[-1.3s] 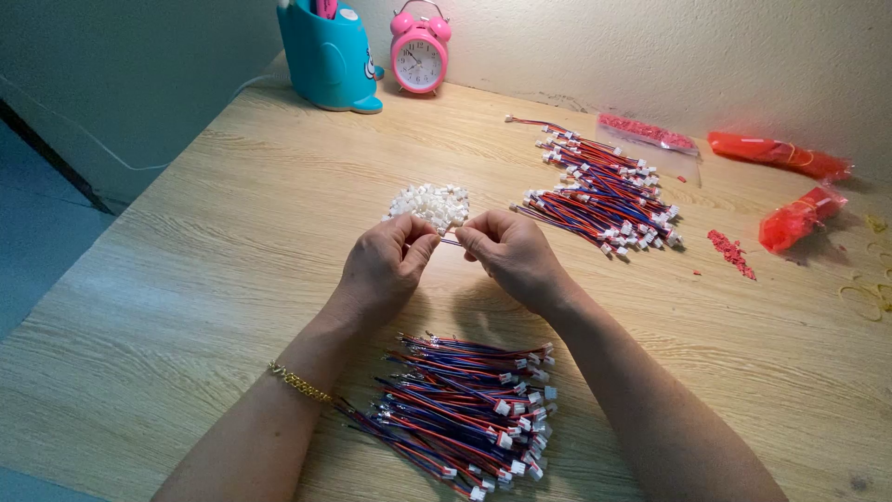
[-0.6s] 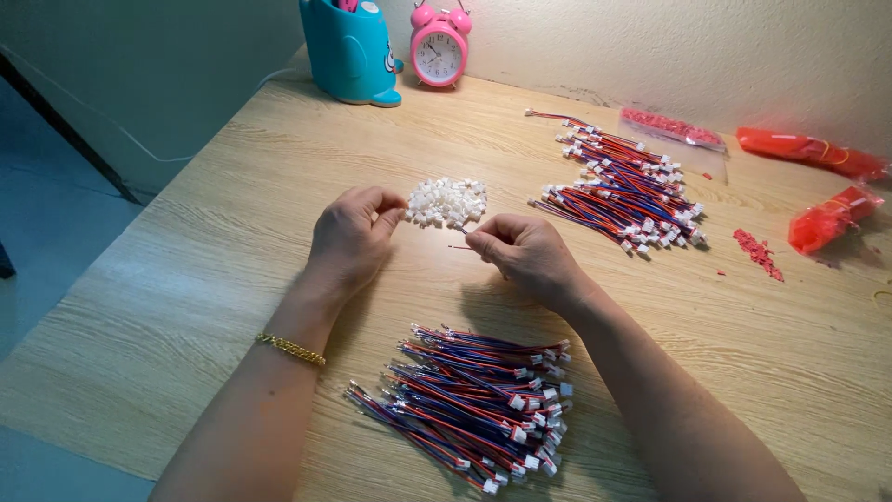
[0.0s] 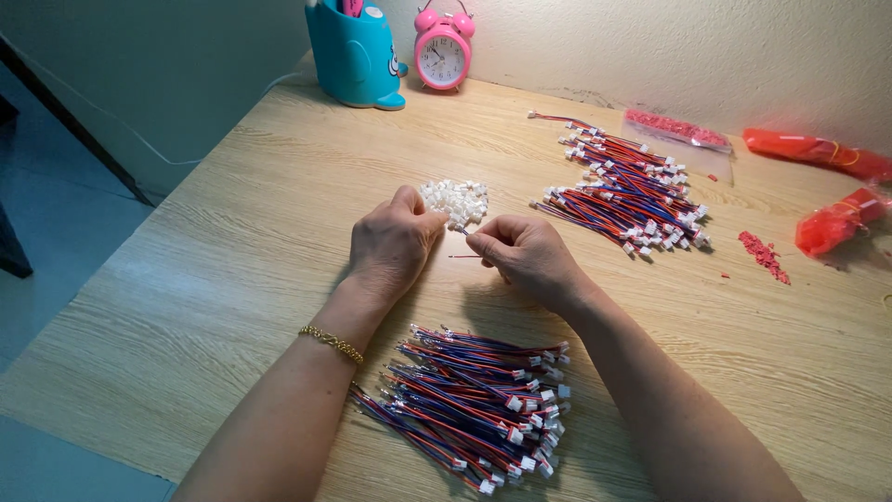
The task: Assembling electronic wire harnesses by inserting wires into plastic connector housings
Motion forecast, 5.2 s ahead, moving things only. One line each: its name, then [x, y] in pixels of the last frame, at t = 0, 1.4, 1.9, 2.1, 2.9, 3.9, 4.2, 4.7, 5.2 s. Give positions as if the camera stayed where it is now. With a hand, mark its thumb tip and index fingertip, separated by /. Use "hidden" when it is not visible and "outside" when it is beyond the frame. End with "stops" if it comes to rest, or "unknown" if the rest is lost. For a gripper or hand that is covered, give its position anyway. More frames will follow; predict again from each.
left hand: [439, 225]/[437, 232] [458, 237]/[457, 240] [448, 232]/[455, 228] [448, 232]/[455, 228] [451, 228]/[457, 227] [452, 231]/[459, 227] [455, 226]/[459, 236] [458, 229]/[461, 238] [443, 216]/[449, 231]
right hand: [472, 240]/[473, 243] [468, 250]/[470, 252] [469, 252]/[473, 252] [470, 253]/[474, 252] [467, 247]/[474, 252] [467, 247]/[468, 252] [471, 250]/[471, 251] [469, 245]/[468, 249] [458, 249]/[455, 240]

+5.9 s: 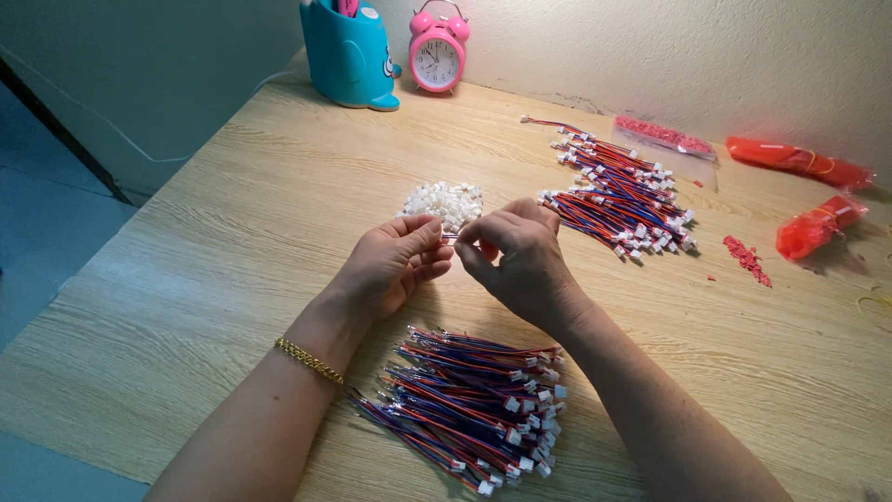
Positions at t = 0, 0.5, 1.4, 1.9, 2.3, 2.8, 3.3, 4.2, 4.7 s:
red and blue wire harness: [453, 238] [455, 238] [457, 240] [523, 247] [571, 259] stops
red and blue wire harness: hidden hidden hidden hidden [499, 346] [523, 274] [494, 257] [484, 254] [466, 241]
small white connector housing: [442, 236] [443, 236] [450, 236] [508, 234] [508, 233] [508, 233] hidden hidden hidden
left hand: [438, 217]/[439, 226] [439, 218]/[437, 223] [446, 224]/[439, 222] [449, 224]/[445, 218] [459, 235]/[456, 228] [429, 202]/[426, 191] [487, 259]/[493, 252] [456, 250]/[457, 253] [453, 235]/[457, 232]
right hand: [454, 248]/[462, 250] [460, 242]/[464, 244] [455, 244]/[461, 249] [531, 264]/[530, 256] [557, 356]/[550, 354] [570, 296]/[562, 289] [503, 263]/[491, 230] [502, 246]/[500, 237] [479, 244]/[478, 249]

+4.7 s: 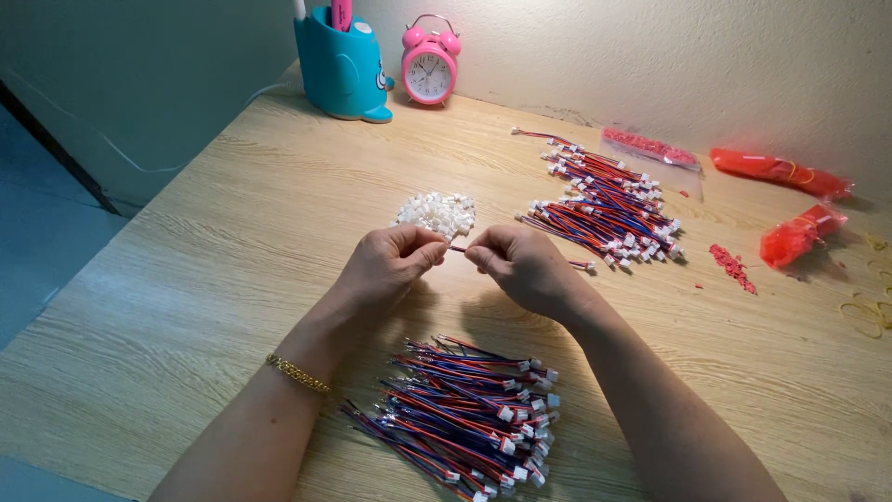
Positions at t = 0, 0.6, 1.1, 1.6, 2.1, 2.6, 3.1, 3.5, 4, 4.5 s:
red and blue wire harness: [459, 250] [457, 244] [455, 256] [456, 262] stops
left hand: [446, 243]/[449, 241] [449, 243]/[448, 242] [416, 216]/[424, 222] [405, 239]/[423, 227] [417, 247]/[419, 229] [415, 257]/[416, 239] [431, 239]/[432, 236] [443, 255]/[443, 248] stops
right hand: [472, 253]/[470, 257] [462, 242]/[459, 236] [462, 250]/[463, 253] [469, 258]/[469, 260] [467, 261]/[467, 264] [464, 267]/[464, 268] stops

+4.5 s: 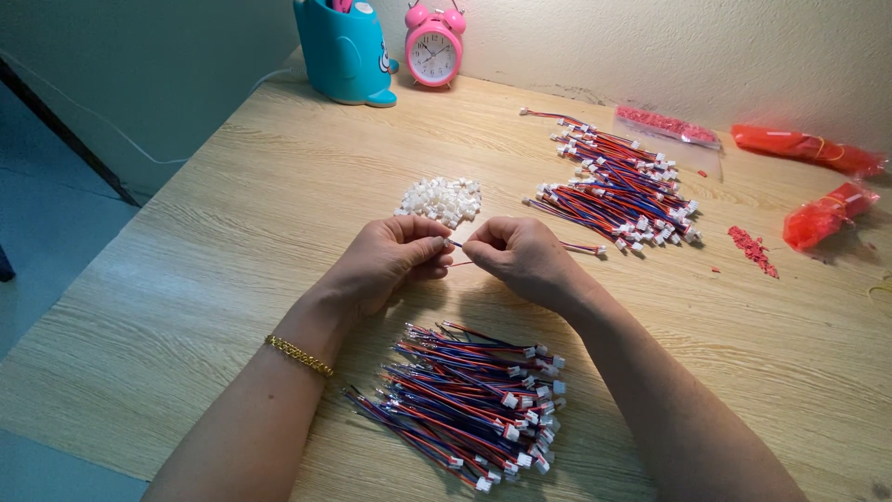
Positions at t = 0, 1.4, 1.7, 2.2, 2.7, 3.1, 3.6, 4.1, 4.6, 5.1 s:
red and blue wire harness: [461, 254] [454, 237] [453, 241] [456, 242] [458, 242] [457, 246] [543, 254] [587, 262] stops
red and blue wire harness: hidden hidden hidden hidden hidden hidden hidden [485, 336] [480, 278] [497, 264]
small white connector housing: [449, 240] [450, 234] [448, 236] [447, 239] [448, 240] [451, 243] [510, 245] stops
left hand: [444, 241]/[448, 234] [445, 236]/[447, 231] [440, 234]/[445, 230] [441, 236]/[446, 231] [444, 238]/[447, 234] [447, 240]/[450, 235] [455, 237]/[451, 220] [461, 245]/[462, 230] [463, 229]/[475, 214] [477, 254]/[479, 243]
right hand: [470, 254]/[469, 257] [461, 244]/[458, 237] [461, 253]/[460, 248] [465, 249]/[472, 251] [465, 249]/[474, 250] [461, 249]/[470, 252] [539, 267]/[535, 252] [521, 341]/[525, 345] [513, 274]/[509, 283] [515, 268]/[512, 271]

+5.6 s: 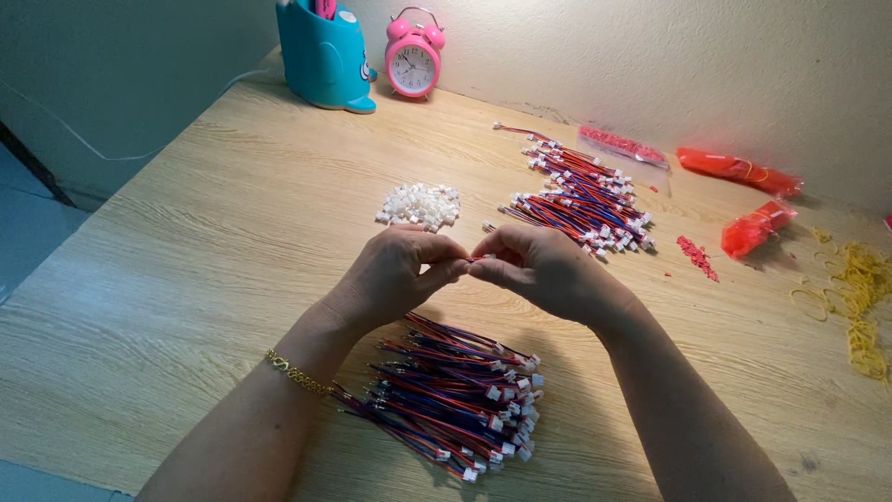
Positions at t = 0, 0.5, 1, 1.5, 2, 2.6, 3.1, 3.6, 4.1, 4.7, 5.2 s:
red and blue wire harness: [470, 261] [469, 259] [472, 251] [445, 242] [442, 240] [440, 248] [443, 258] stops
left hand: [463, 264]/[465, 268] [458, 255]/[463, 262] [432, 246]/[435, 257] [438, 238]/[441, 241] [434, 237]/[434, 238] [432, 234]/[436, 238] [388, 224]/[392, 217] [413, 233]/[409, 232] [432, 243]/[437, 233] stops
right hand: [474, 268]/[474, 265] [480, 260]/[479, 266] [524, 249]/[521, 248] [455, 248]/[454, 256] [453, 246]/[453, 251] [447, 252]/[444, 255] [452, 261]/[451, 262] stops

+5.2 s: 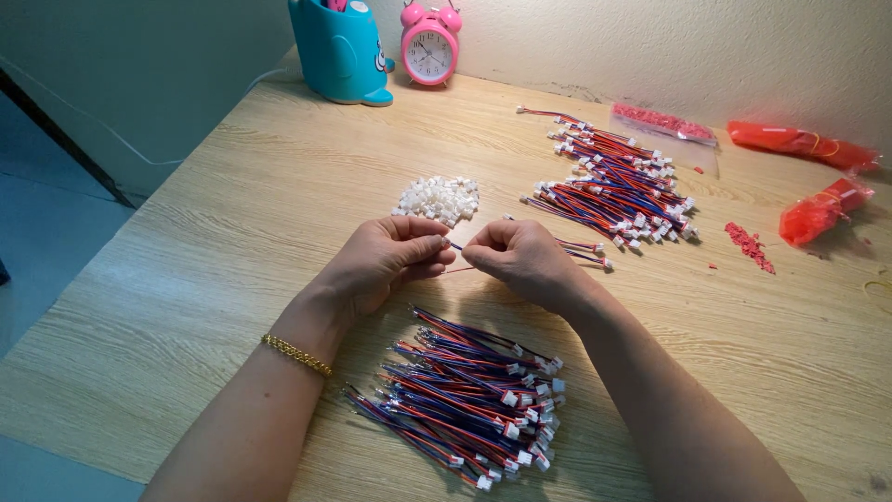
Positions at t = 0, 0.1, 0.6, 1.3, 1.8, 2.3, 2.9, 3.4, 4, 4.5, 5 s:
right hand: [469, 258]/[470, 261] [469, 258]/[470, 261] [467, 255]/[468, 263] [469, 250]/[468, 254] [464, 258]/[464, 260] [466, 253]/[465, 251] [462, 251]/[464, 253] [462, 251]/[461, 251] [456, 253]/[461, 257] [465, 255]/[465, 256] [457, 251]/[455, 243]

